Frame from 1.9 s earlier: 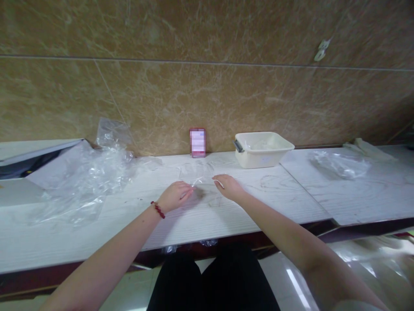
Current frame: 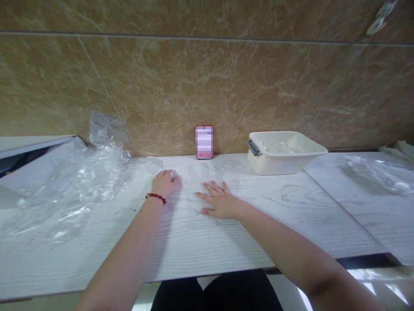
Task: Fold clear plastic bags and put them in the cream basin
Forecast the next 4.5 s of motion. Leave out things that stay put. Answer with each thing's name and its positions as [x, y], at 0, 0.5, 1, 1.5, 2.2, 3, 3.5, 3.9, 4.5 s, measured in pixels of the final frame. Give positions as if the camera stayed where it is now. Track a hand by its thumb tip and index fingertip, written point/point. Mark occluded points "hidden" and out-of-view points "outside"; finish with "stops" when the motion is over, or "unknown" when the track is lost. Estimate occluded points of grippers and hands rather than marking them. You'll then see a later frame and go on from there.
left hand: [177, 177]/[171, 172] [176, 173]/[176, 173] [172, 174]/[170, 175] [177, 175]/[174, 177] [193, 177]/[187, 170] [185, 184]/[186, 181] [188, 190]/[190, 183] [188, 190]/[189, 183] unknown
right hand: [201, 212]/[197, 193] [196, 220]/[190, 203] [191, 206]/[189, 196] [185, 209]/[184, 197] [197, 188]/[197, 171] [202, 189]/[197, 191] [204, 190]/[200, 191] [184, 209]/[187, 192] [188, 205]/[196, 188]

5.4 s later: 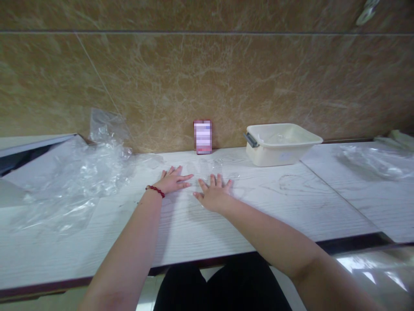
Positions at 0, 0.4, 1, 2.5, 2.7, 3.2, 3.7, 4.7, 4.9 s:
right hand: [193, 191]/[200, 179] [233, 174]/[235, 169] [236, 174]/[241, 173] [220, 183]/[220, 172] [225, 185]/[223, 174] [223, 191]/[225, 182] [227, 187]/[224, 180] [231, 191]/[232, 188] [234, 194]/[234, 193]

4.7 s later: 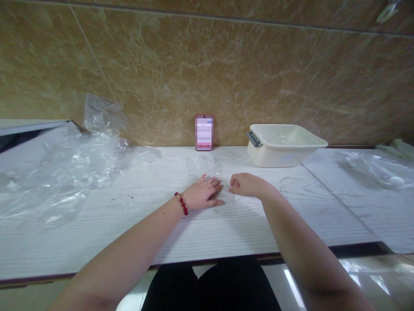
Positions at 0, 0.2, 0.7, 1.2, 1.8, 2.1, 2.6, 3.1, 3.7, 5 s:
clear plastic bag: [210, 183] [210, 183] [211, 184] [210, 184] [210, 185] [210, 185] [210, 184] [211, 186] [210, 184] [202, 200]
left hand: [222, 204]/[224, 188] [223, 205]/[224, 188] [222, 204]/[224, 187] [221, 205]/[224, 187] [219, 205]/[223, 189] [215, 212]/[222, 189] [207, 221]/[222, 189] [204, 210]/[214, 181] [183, 200]/[186, 195] [179, 236]/[185, 223]
right hand: [230, 190]/[231, 187] [233, 194]/[232, 193] [237, 189]/[234, 187] [236, 193]/[228, 183] [231, 192]/[224, 178] [233, 195]/[224, 179] [233, 195]/[224, 179] [235, 197]/[226, 176] [237, 176]/[233, 171] [229, 218]/[222, 217]

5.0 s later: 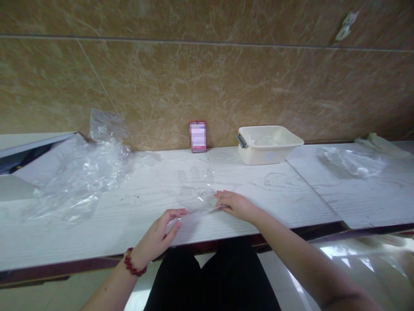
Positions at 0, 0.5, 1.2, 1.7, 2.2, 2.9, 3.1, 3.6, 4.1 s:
clear plastic bag: [197, 196] [199, 209] [202, 188] [200, 185] [201, 185] [200, 189] [199, 189] [201, 191] [205, 190]
left hand: [180, 225]/[184, 215] [178, 231]/[183, 229] [187, 185]/[186, 188] [187, 182]/[185, 183] [188, 181]/[190, 178] [189, 186]/[190, 183] [189, 186]/[190, 184] [202, 189]/[203, 179] [200, 197]/[192, 178]
right hand: [221, 209]/[215, 209] [225, 222]/[216, 217] [217, 184]/[219, 184] [216, 182]/[216, 181] [217, 182]/[217, 175] [202, 183]/[202, 174] [197, 189]/[200, 178] [201, 190]/[202, 177] [223, 181]/[227, 171]

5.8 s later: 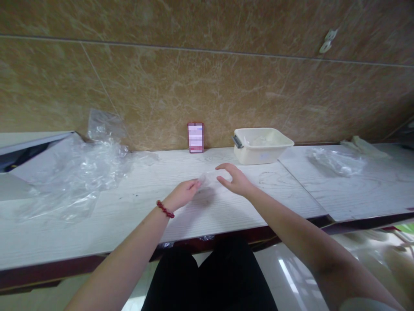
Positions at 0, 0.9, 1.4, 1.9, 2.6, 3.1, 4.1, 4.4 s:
clear plastic bag: [204, 182] [201, 181] [201, 181] [202, 179] [203, 176] [200, 179] [202, 176] [202, 174]
left hand: [202, 184]/[207, 183] [193, 172]/[198, 171] [192, 174]/[194, 169] [186, 168]/[187, 173] [196, 176]/[193, 165] [198, 178]/[196, 170] [190, 167]/[193, 172] [192, 168]/[192, 171]
right hand: [218, 177]/[215, 170] [207, 173]/[204, 174] [211, 173]/[207, 170] [215, 174]/[213, 173] [216, 173]/[217, 173] [210, 169]/[211, 173] [213, 162]/[214, 166] [218, 158]/[212, 165]

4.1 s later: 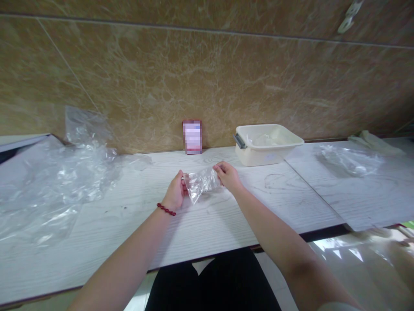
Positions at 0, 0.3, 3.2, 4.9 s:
clear plastic bag: [201, 183] [201, 180] [256, 139] hidden
right hand: [214, 167]/[214, 171] [219, 161]/[211, 169] [261, 142]/[261, 138] unknown

